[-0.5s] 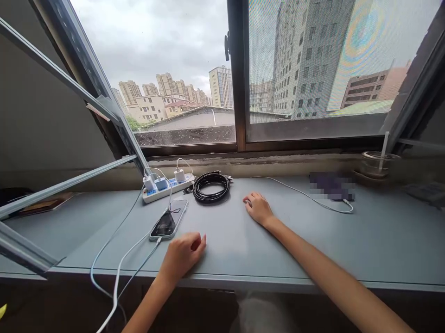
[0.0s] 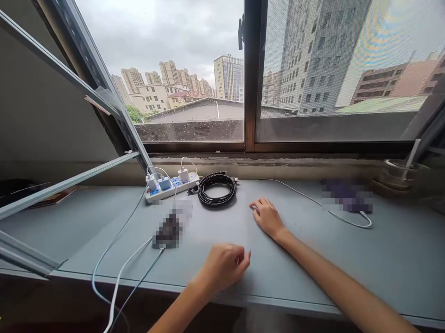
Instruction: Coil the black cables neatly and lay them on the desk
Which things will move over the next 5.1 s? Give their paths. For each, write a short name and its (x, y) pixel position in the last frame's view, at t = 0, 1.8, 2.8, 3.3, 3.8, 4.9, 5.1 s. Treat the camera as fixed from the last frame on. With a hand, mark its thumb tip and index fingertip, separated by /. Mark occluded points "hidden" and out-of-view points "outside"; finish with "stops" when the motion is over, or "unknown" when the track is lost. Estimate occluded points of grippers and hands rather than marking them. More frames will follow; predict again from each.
black HDMI cable: (217, 188) hidden (192, 101) (221, 114) (257, 126) (271, 155) (275, 148)
right hand: (256, 210)/(250, 207) (255, 212)/(249, 209) (229, 178)/(226, 174) (266, 121)/(255, 140) (362, 101)/(350, 108) unknown

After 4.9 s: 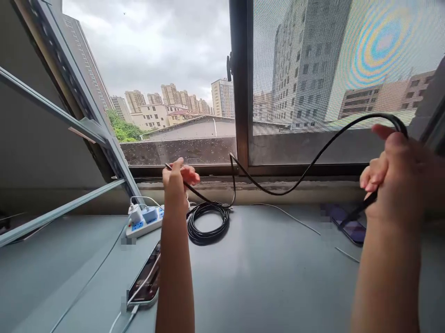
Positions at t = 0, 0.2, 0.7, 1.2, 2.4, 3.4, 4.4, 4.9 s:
black HDMI cable: (268, 190) (270, 196) (272, 186) (274, 193) (287, 187) (275, 178) (293, 214) (269, 213)
left hand: (183, 159)/(180, 167) (222, 164)/(213, 168) (239, 156)/(237, 164) (238, 158)/(248, 162) (247, 169)/(249, 163) (243, 168)/(237, 188) unknown

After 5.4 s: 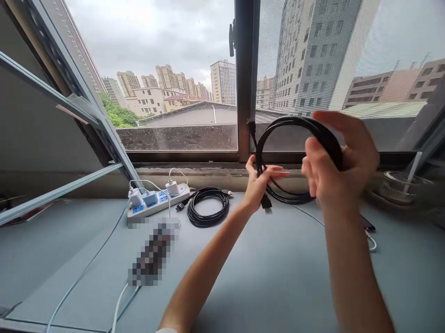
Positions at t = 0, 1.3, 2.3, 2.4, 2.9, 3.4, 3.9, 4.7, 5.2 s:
black HDMI cable: (296, 159) (278, 158) (276, 162) (274, 161) (269, 168) (269, 172) (273, 176) (274, 175) (277, 160)
left hand: (272, 163)/(261, 153) (235, 139)/(240, 168) (240, 141)/(250, 138) (239, 141)/(256, 141) (252, 143)/(259, 159) (252, 143)/(250, 166) (256, 145)/(257, 160) (254, 147)/(246, 163) (263, 162)/(261, 175)
right hand: (308, 142)/(308, 122) (298, 137)/(295, 124) (288, 141)/(285, 132) (289, 140)/(289, 123) (280, 144)/(283, 147) (279, 148)/(288, 163) (285, 139)/(281, 163) (281, 144)/(283, 137) (319, 128)/(328, 121)

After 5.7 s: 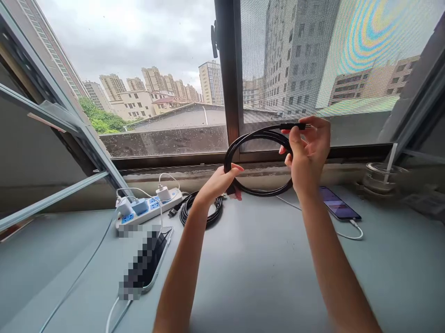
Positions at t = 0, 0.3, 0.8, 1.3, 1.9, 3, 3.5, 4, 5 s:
black HDMI cable: (262, 162) (260, 160) (252, 180) (253, 208) (250, 217) (253, 216) (252, 211) stops
left hand: (240, 171)/(245, 172) (235, 169)/(239, 164) (233, 174)/(235, 173) (240, 199)/(237, 199) unknown
right hand: (290, 129)/(297, 126) (280, 135)/(287, 128) (268, 174)/(268, 165) (266, 203)/(267, 202) (263, 200)/(264, 197) (262, 202)/(264, 198) (262, 198)/(265, 196) (264, 199)/(266, 197) (267, 205)/(268, 206)

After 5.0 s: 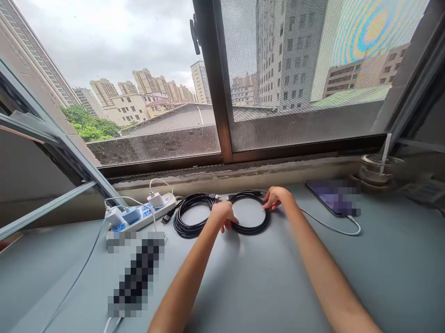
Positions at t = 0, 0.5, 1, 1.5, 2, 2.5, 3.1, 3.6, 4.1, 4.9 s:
black HDMI cable: (194, 215) (194, 215) (194, 215) (194, 215) (194, 215) (195, 216) (199, 215) (197, 206) (208, 187) (251, 197)
left hand: (238, 224)/(231, 227) (217, 190)/(211, 200) (219, 217)/(210, 216) (216, 218)/(208, 217) (214, 217)/(208, 217) (193, 199)/(191, 202) (193, 198)/(192, 194) (200, 188)/(201, 184) (198, 160)/(195, 154) (204, 160)/(210, 175)
right hand: (263, 205)/(265, 206) (264, 205)/(264, 204) (265, 206)/(265, 204) (264, 210)/(266, 204) (263, 212)/(266, 205) (243, 194)/(244, 195) (215, 211)/(216, 210) (215, 212)/(218, 210) (219, 173)/(224, 178) (298, 125)/(282, 128)

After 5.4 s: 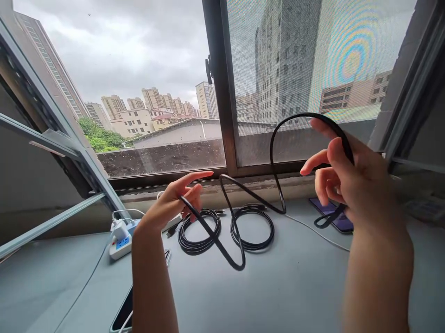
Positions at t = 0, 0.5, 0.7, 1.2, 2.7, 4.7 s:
black HDMI cable: (257, 199) (239, 216) (236, 213) (264, 222) (267, 205) (272, 181)
left hand: (205, 187)/(214, 176) (198, 202)/(221, 179) (199, 187)/(214, 165) (227, 174)/(222, 154) (244, 185)/(236, 210) unknown
right hand: (329, 139)/(310, 123) (277, 182)/(274, 142) (263, 200)/(256, 157) (249, 220)/(256, 156) (277, 185)/(275, 186) (276, 175)/(278, 154)

